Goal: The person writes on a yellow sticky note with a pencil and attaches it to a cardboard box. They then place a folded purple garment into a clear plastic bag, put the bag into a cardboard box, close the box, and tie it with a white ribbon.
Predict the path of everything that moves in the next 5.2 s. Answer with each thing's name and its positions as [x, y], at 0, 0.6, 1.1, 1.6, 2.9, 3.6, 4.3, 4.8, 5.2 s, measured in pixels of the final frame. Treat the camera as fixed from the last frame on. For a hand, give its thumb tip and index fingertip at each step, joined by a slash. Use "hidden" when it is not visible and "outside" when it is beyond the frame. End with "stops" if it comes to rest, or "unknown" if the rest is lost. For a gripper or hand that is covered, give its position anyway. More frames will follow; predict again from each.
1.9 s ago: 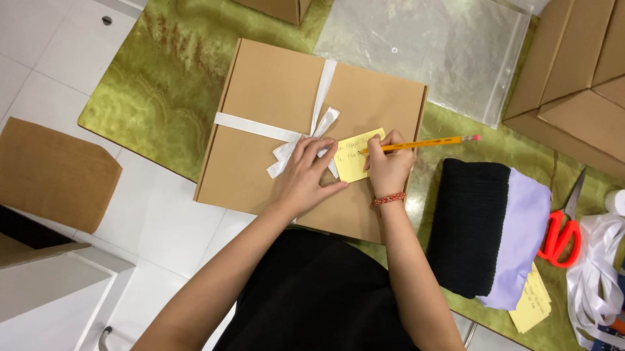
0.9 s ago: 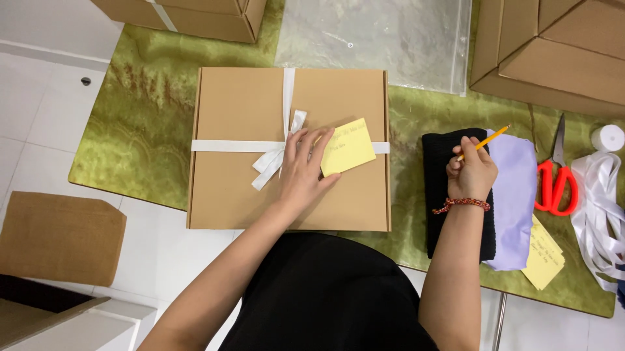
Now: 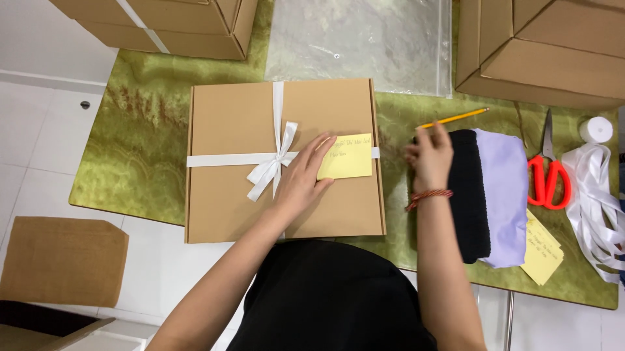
written yellow sticky note: [345, 156] [348, 159] [351, 158] [344, 156] [360, 135] [390, 143] [369, 127] [261, 117] [242, 142]
yellow sticky note pad: [346, 159] [348, 161] [352, 160] [348, 159] [378, 143] [498, 132] [534, 129] stops
left hand: [330, 182]/[334, 138] [332, 184]/[338, 140] [334, 170]/[337, 168] [346, 166]/[347, 164] [350, 151]/[349, 159] [391, 151]/[394, 158] [380, 146]/[383, 145] [224, 112]/[211, 92] [211, 136]/[204, 121]
right hand: [419, 125]/[434, 124] [372, 143]/[372, 137] [380, 142]/[378, 141] [377, 153]/[372, 145] [387, 136]/[387, 136] [519, 131]/[515, 138] [401, 118]/[402, 111] [271, 101]/[273, 100] [242, 129]/[250, 128]

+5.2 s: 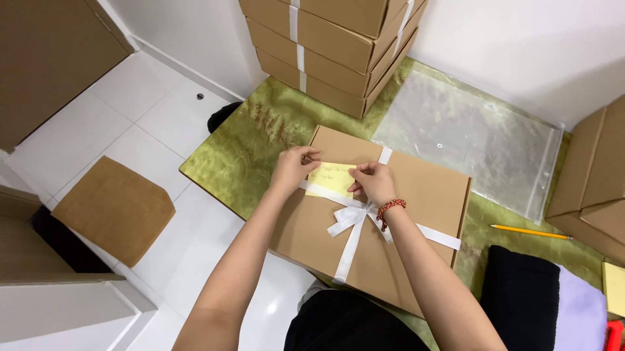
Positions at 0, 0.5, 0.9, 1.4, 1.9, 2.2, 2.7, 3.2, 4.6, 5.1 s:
cardboard box with white ribbon bow: [369, 216] [369, 216] [369, 216] [369, 216] [369, 216] [366, 214] [367, 214] [357, 221] outside outside
left hand: [319, 166]/[320, 152] [334, 184]/[339, 175] [332, 192]/[335, 178] [333, 191]/[325, 168] [343, 194]/[334, 168] [333, 188]/[320, 160] [334, 198]/[325, 165] [283, 225]/[268, 212] outside outside
right hand: [350, 172]/[354, 173] [353, 176]/[358, 175] [359, 174]/[365, 168] [333, 192]/[346, 172] [352, 184]/[366, 165] [432, 229]/[464, 212] [442, 273]/[443, 289] [419, 293]/[414, 308] [486, 145]/[489, 151] outside

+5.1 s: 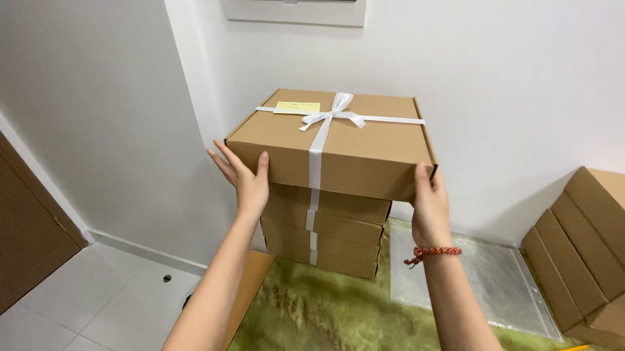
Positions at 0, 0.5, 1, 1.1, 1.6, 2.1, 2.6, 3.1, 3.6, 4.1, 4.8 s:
cardboard box with white ribbon bow: [332, 137] [370, 167] stops
clear plastic zip bag: [471, 281] [471, 281] [471, 281] [471, 281] [471, 281] [471, 281] [454, 275] [465, 282] [453, 307] [449, 304] [477, 299]
left hand: [264, 153]/[216, 139] [317, 174]/[301, 145] [333, 268]/[322, 240] [350, 304]/[344, 278] outside outside outside outside outside outside outside/[505, 332]
right hand: [415, 161]/[427, 159] [383, 162]/[407, 148] [387, 274]/[398, 261] [398, 321]/[405, 313] outside [539, 349]/[537, 344] [539, 329]/[553, 329] [549, 342]/[551, 348] outside outside outside

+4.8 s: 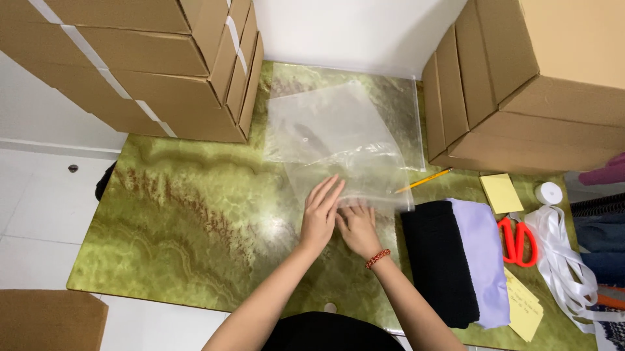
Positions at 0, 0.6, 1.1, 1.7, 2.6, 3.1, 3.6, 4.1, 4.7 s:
clear plastic zip bag: [337, 146] [348, 150] [343, 149] [342, 149] [337, 151] [324, 149] [321, 144] [323, 144] [322, 154]
folded purple garment: [482, 261] [482, 261] [478, 252] [507, 244] [376, 260] [354, 251] [352, 249] [348, 246] [350, 198]
left hand: [336, 199]/[343, 179] [334, 223]/[348, 202] [338, 220]/[351, 202] [332, 222]/[334, 209] [308, 232]/[332, 206] [301, 225]/[320, 195] [308, 226]/[327, 194] [302, 230]/[325, 202] [314, 245]/[337, 222]
right hand: [334, 216]/[337, 206] [421, 247]/[407, 236] [472, 256]/[492, 258] [500, 240]/[519, 243] [374, 253]/[374, 237] [358, 250]/[351, 215] [355, 242]/[360, 215] [344, 221]/[350, 207] [357, 179]/[359, 181]

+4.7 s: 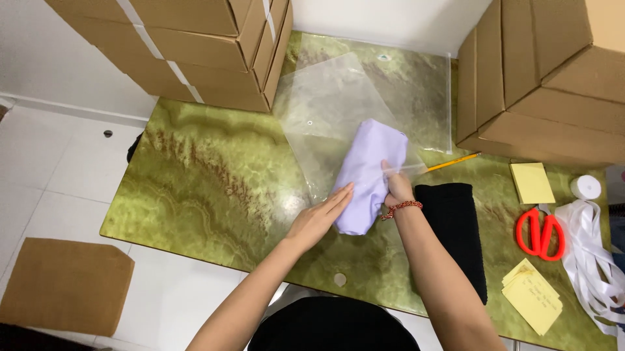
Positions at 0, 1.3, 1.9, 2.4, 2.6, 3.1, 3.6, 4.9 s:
clear plastic zip bag: [344, 127] [361, 131] [361, 129] [358, 126] [356, 129] [349, 149] stops
folded purple garment: [369, 175] [359, 128] [356, 117] [342, 85] [341, 85] [344, 103] stops
left hand: [329, 215]/[353, 194] [336, 187]/[342, 185] [333, 180]/[331, 183] [331, 183]/[333, 185] [328, 190]/[331, 188] [305, 216]/[280, 178] [340, 154]/[332, 131] [337, 198]/[341, 180]
right hand: [377, 156]/[380, 160] [351, 144]/[371, 144] [334, 151]/[339, 135] [310, 113]/[323, 95] [312, 127]/[318, 114] [351, 227]/[337, 231] [338, 153]/[337, 133] [345, 194]/[340, 176]

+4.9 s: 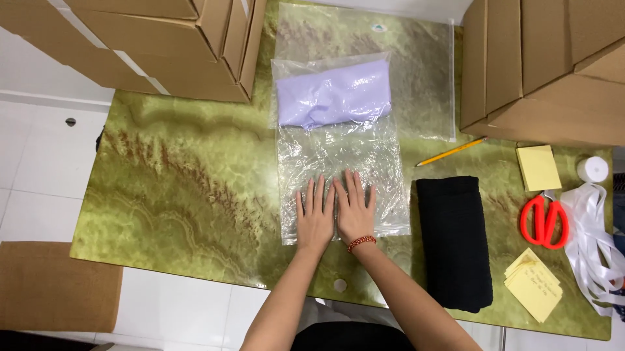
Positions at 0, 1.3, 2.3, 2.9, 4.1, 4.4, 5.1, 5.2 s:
clear plastic zip bag: [339, 149] [340, 149] [341, 149] [352, 107] [334, 189] [335, 189] [363, 203] [363, 203]
folded purple garment: [333, 95] [333, 95] [333, 95] [349, 91] [335, 170] [335, 172] [370, 184] [370, 184]
left hand: [331, 204]/[335, 184] [313, 178]/[300, 156] [290, 149]/[278, 144] [280, 79]/[276, 80] [271, 212]/[269, 213] [271, 204]/[258, 199] [392, 148]/[396, 145] [382, 150]/[386, 148]
right hand: [340, 198]/[333, 178] [348, 177]/[347, 152] [382, 146]/[395, 140] [429, 91]/[429, 97] [390, 229]/[391, 230] [390, 217]/[393, 213] outside outside

